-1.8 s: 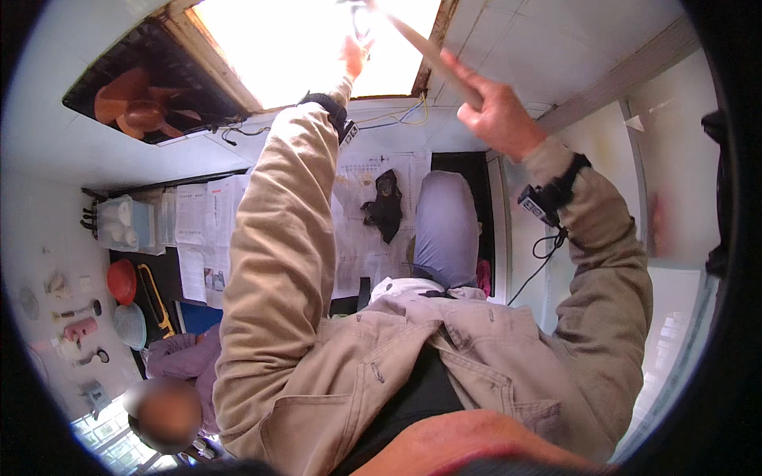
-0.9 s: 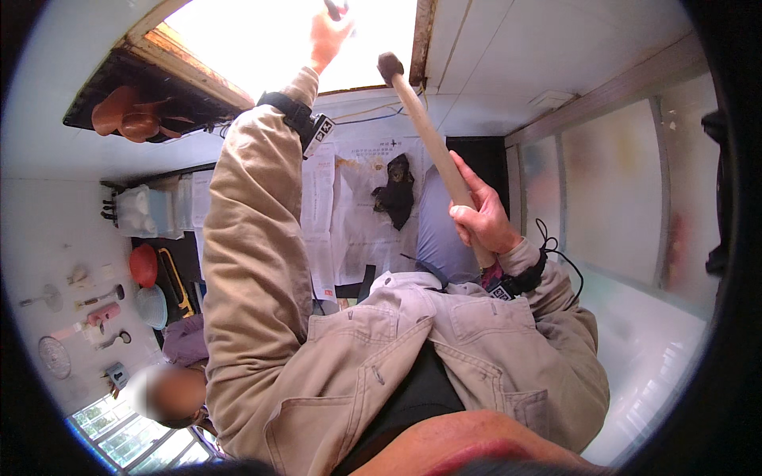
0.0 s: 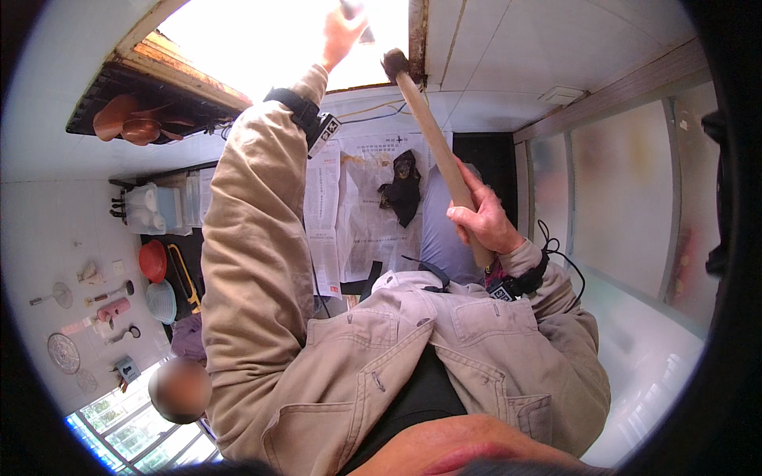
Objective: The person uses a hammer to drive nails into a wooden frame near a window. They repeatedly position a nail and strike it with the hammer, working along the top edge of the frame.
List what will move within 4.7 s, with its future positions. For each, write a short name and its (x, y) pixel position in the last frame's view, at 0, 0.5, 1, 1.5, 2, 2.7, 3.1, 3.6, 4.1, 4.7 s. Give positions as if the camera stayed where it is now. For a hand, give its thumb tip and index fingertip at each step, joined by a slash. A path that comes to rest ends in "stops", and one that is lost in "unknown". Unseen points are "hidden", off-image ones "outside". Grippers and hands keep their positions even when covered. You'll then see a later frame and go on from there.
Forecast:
wooden-handled ball-peen hammer: (436, 140) (437, 140) (424, 37) (409, 45) (447, 45) (437, 60) (414, 61) (435, 154) (428, 157) (418, 169)
dark flat metal tool with loop handle: (355, 14) (359, 11) (369, 3) outside (368, 2) (362, 13) (361, 10) (360, 9) (356, 13) (356, 15)
left hand: (366, 14)/(353, 15) (378, 13)/(367, 15) (383, 15)/(369, 20) (388, 14)/(375, 18) (391, 12)/(378, 16) (384, 10)/(371, 13) (382, 9)/(371, 11) (379, 13)/(366, 15) (374, 14)/(360, 16) (372, 8)/(361, 7)
right hand: (453, 214)/(450, 158) (453, 200)/(445, 142) (451, 105)/(432, 27) (446, 80)/(409, 7) (446, 71)/outside (441, 84)/(409, 15) (441, 93)/(399, 23) (454, 216)/(449, 144) (447, 207)/(437, 145) (433, 215)/(424, 156)

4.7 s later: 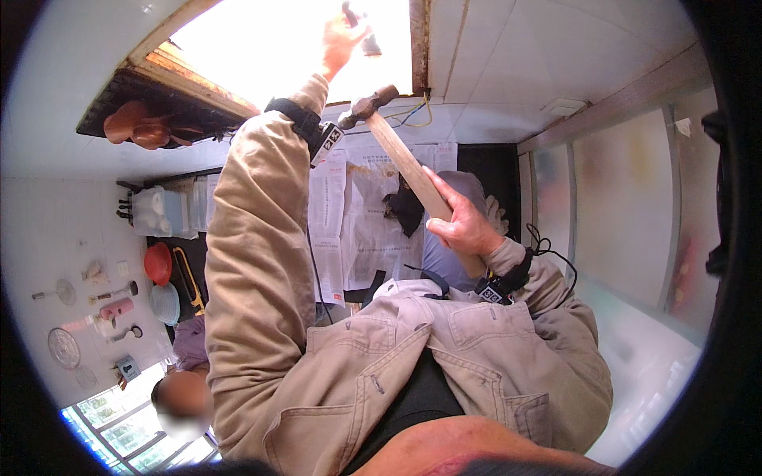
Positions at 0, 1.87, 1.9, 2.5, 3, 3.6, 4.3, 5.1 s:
wooden-handled ball-peen hammer: (419, 181) (441, 317) (441, 318) (453, 319) (452, 324) (462, 278) (479, 265) (471, 268)
dark flat metal tool with loop handle: (361, 29) (283, 288) (284, 290) (292, 317) (279, 316) (273, 198) (387, 28) (398, 32)
left hand: (376, 22)/(366, 21) (275, 278)/(281, 280) (276, 282)/(281, 284) (287, 308)/(287, 310) (275, 311)/(276, 310) (277, 195)/(280, 202) (396, 19)/(391, 18) (407, 23)/(402, 21)
right hand: (434, 226)/(426, 168) (431, 339)/(434, 314) (430, 340)/(434, 315) (442, 337)/(446, 312) (442, 337)/(446, 328) (452, 308)/(456, 284) (467, 316)/(473, 277) (459, 319)/(467, 277)

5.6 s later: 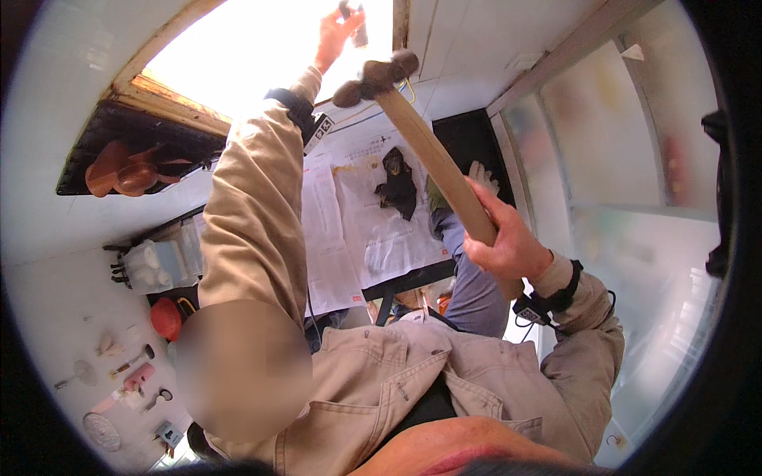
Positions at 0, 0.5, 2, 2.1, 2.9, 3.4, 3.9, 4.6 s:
wooden-handled ball-peen hammer: (443, 169) (401, 74) (410, 72) (411, 73) (419, 73) (427, 73) (426, 84) (432, 155)
left hand: (365, 17)/(359, 17) (358, 11)/(359, 9) (364, 10)/(366, 11) (366, 13)/(367, 8) (372, 12)/(371, 13) (375, 10)/(374, 11) (371, 11)/(368, 10) (367, 12)/(362, 14)
right hand: (470, 242)/(460, 178) (419, 124)/(400, 51) (426, 122)/(414, 47) (430, 124)/(414, 49) (424, 113)/(404, 49) (433, 111)/(412, 51) (432, 135)/(416, 65) (447, 226)/(439, 158)

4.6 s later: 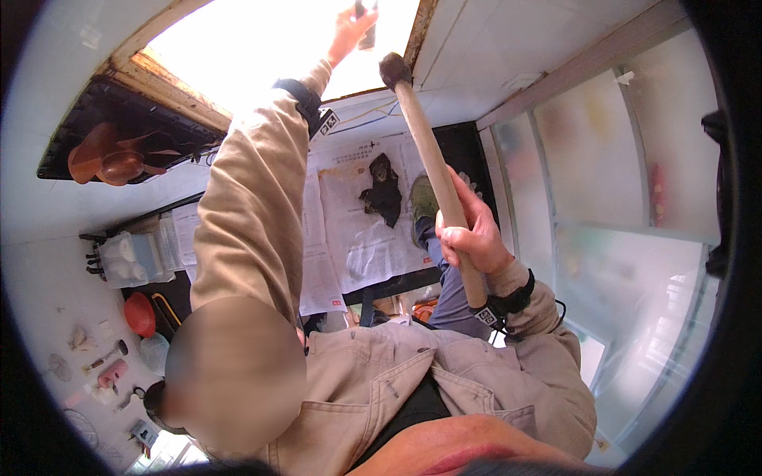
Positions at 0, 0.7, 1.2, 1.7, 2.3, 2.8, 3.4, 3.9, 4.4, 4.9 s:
wooden-handled ball-peen hammer: (435, 164) (437, 203) (435, 206) (410, 115) (413, 93) (406, 69) (424, 93) (438, 87) (436, 148) (438, 188)
dark flat metal tool with loop handle: (364, 19) (364, 15) (363, 23) (366, 30) (361, 18) (363, 10) (356, 34) (364, 21) (368, 25) (371, 28)
left hand: (376, 14)/(370, 17) (375, 10)/(368, 11) (374, 18)/(370, 18) (366, 26)/(362, 18) (356, 19)/(360, 14) (357, 23)/(360, 19) (363, 29)/(362, 25) (371, 24)/(370, 22) (376, 26)/(371, 25) (380, 26)/(377, 24)
right hand: (447, 235)/(440, 167) (447, 253)/(439, 193) (444, 254)/(435, 195) (431, 178)/(431, 98) (428, 126)/(415, 47) (429, 128)/(415, 51) (433, 139)/(418, 61) (445, 122)/(424, 49) (439, 208)/(436, 132) (436, 228)/(441, 171)

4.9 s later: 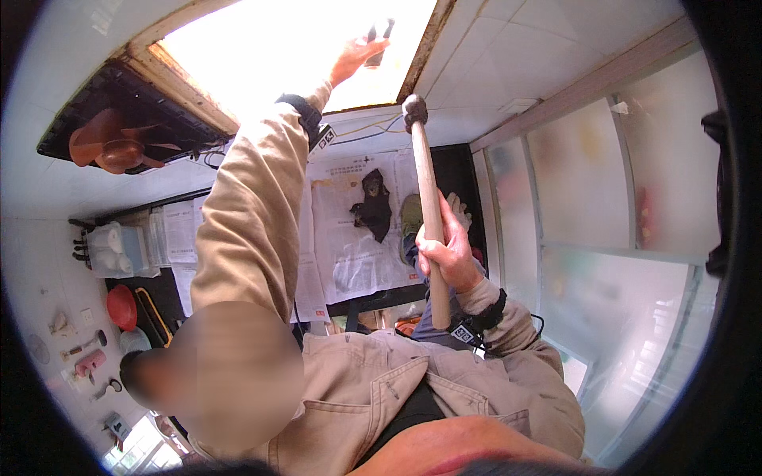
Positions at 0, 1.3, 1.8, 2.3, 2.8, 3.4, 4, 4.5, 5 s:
wooden-handled ball-peen hammer: (429, 205) (441, 235) (436, 232) (436, 233) (434, 235) (424, 240) (421, 244) (426, 251) (469, 266)
dark flat metal tool with loop handle: (377, 44) (367, 43) (367, 44) (366, 45) (367, 44) (364, 45) (351, 37) (340, 31) (341, 29)
left hand: (386, 43)/(383, 41) (376, 42)/(369, 37) (377, 40)/(370, 39) (377, 39)/(373, 37) (375, 39)/(370, 38) (369, 41)/(369, 35) (346, 29)/(351, 23) (347, 33)/(343, 27) (349, 33)/(345, 26)
right hand: (424, 244)/(433, 189) (442, 239)/(442, 249) (439, 239)/(439, 249) (438, 239)/(439, 251) (436, 242)/(436, 252) (427, 255)/(414, 232) (422, 257)/(414, 240) (421, 255)/(416, 248) (463, 270)/(467, 250)

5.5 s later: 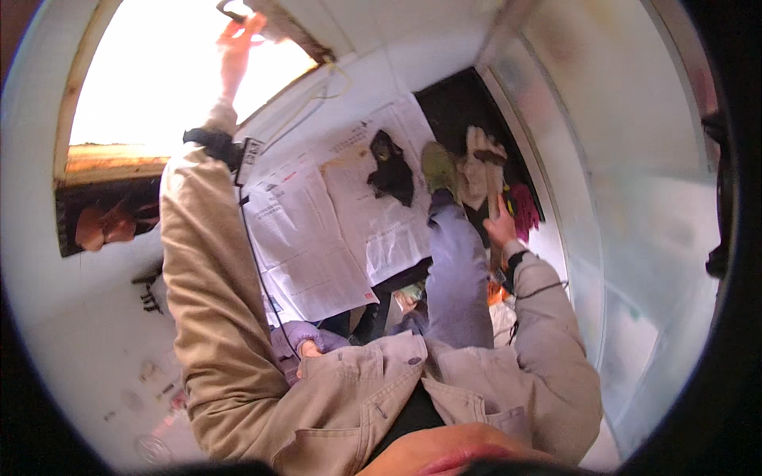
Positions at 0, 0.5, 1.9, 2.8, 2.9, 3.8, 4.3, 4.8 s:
wooden-handled ball-peen hammer: (494, 196) (483, 224) (487, 188) (488, 185) (487, 181) (467, 203) stops
dark flat metal tool with loop handle: (246, 19) (234, 21) (269, 25) hidden hidden hidden hidden hidden
left hand: (246, 27)/(251, 19) (244, 24)/(244, 14) (265, 17)/(266, 13) (371, 370)/(367, 361) (375, 383)/(371, 375) (350, 365)/(343, 351) unknown
right hand: (485, 220)/(500, 189) (480, 238)/(486, 214) (475, 217)/(486, 210) (494, 206)/(492, 205) (498, 206)/(495, 205) (522, 238)/(525, 218) (573, 191)/(575, 165) (493, 153)/(482, 130)

